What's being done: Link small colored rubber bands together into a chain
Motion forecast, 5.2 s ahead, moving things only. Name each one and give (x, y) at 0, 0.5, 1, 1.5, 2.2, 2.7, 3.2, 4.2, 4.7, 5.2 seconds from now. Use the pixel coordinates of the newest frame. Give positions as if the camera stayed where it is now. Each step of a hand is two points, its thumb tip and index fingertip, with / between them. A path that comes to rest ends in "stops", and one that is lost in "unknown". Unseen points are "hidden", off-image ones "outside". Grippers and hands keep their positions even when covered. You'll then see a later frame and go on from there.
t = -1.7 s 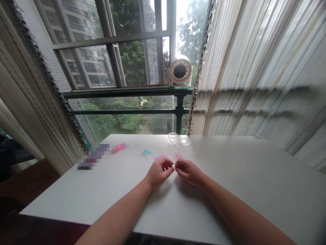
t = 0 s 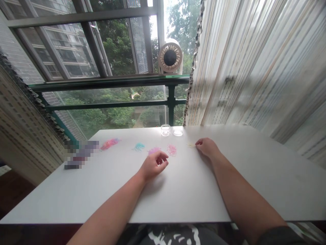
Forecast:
left hand: (167, 163)/(168, 159) (165, 161)/(165, 159) (140, 152)/(140, 153) (127, 148)/(122, 145) (118, 146)/(119, 144) (123, 145)/(123, 145) (133, 146)/(134, 144) (166, 161)/(168, 161) (167, 164)/(168, 164) (164, 165)/(165, 166)
right hand: (198, 146)/(196, 146) (204, 137)/(199, 136) (167, 169)/(176, 171) (168, 169)/(174, 172) (168, 169)/(173, 173) (168, 169)/(172, 172) (168, 169)/(172, 173) (168, 168)/(168, 168) (169, 170)/(168, 170) (168, 165)/(172, 173)

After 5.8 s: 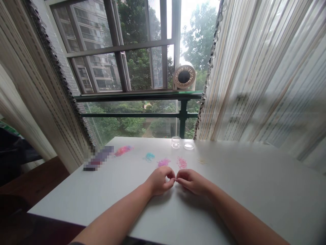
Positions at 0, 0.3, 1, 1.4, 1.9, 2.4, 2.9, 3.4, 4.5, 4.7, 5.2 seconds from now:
left hand: (173, 180)/(174, 181) (173, 181)/(174, 181) (166, 171)/(167, 171) (145, 158)/(145, 159) (144, 157)/(146, 156) (142, 157)/(144, 155) (139, 156)/(143, 151) (140, 160)/(140, 158) (147, 164)/(145, 153) (149, 164)/(145, 153) (152, 160)/(148, 154)

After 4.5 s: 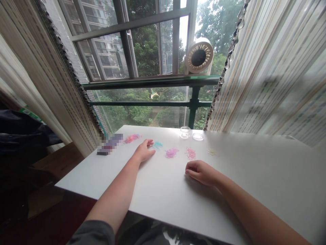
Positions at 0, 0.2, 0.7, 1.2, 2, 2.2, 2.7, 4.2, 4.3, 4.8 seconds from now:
left hand: (155, 151)/(153, 141) (156, 152)/(153, 142) (159, 148)/(156, 143) (147, 146)/(144, 143) (135, 146)/(127, 143) (133, 147)/(127, 144) (132, 150)/(127, 145) (183, 165)/(185, 165) stops
right hand: (188, 172)/(188, 177) (188, 173)/(188, 176) (187, 172)/(189, 177) (187, 172)/(189, 177) (187, 173)/(189, 177) (187, 172)/(189, 177) (187, 172)/(189, 177) (187, 165)/(189, 171) stops

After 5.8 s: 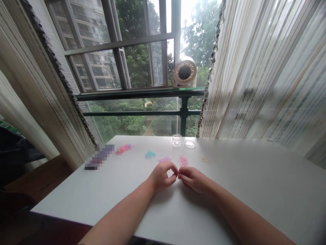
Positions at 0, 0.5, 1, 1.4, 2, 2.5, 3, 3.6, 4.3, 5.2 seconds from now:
left hand: (174, 176)/(177, 175) (173, 174)/(176, 174) (171, 169)/(174, 169) (174, 173)/(177, 172) (175, 174)/(177, 173) (168, 166)/(169, 166) (145, 157)/(145, 157) (145, 157)/(146, 157) (148, 157)/(146, 152) (151, 159)/(149, 154)

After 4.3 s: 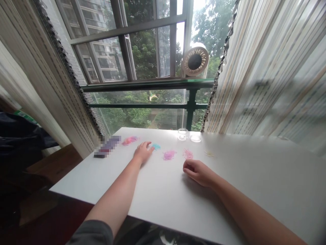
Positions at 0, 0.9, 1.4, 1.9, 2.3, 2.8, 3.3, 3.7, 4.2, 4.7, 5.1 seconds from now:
left hand: (153, 148)/(151, 144) (155, 151)/(153, 146) (155, 151)/(153, 146) (155, 151)/(153, 146) (155, 151)/(153, 146) (150, 148)/(143, 144) (140, 147)/(132, 143) (139, 147)/(131, 143) (140, 148)/(133, 147) (139, 147)/(137, 147) (144, 143)/(142, 136)

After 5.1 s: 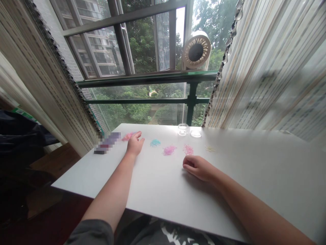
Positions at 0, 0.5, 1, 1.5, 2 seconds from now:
left hand: (144, 139)/(142, 132) (171, 155)/(175, 149) (178, 165)/(182, 159) (176, 158)/(177, 155) (171, 153)/(173, 152)

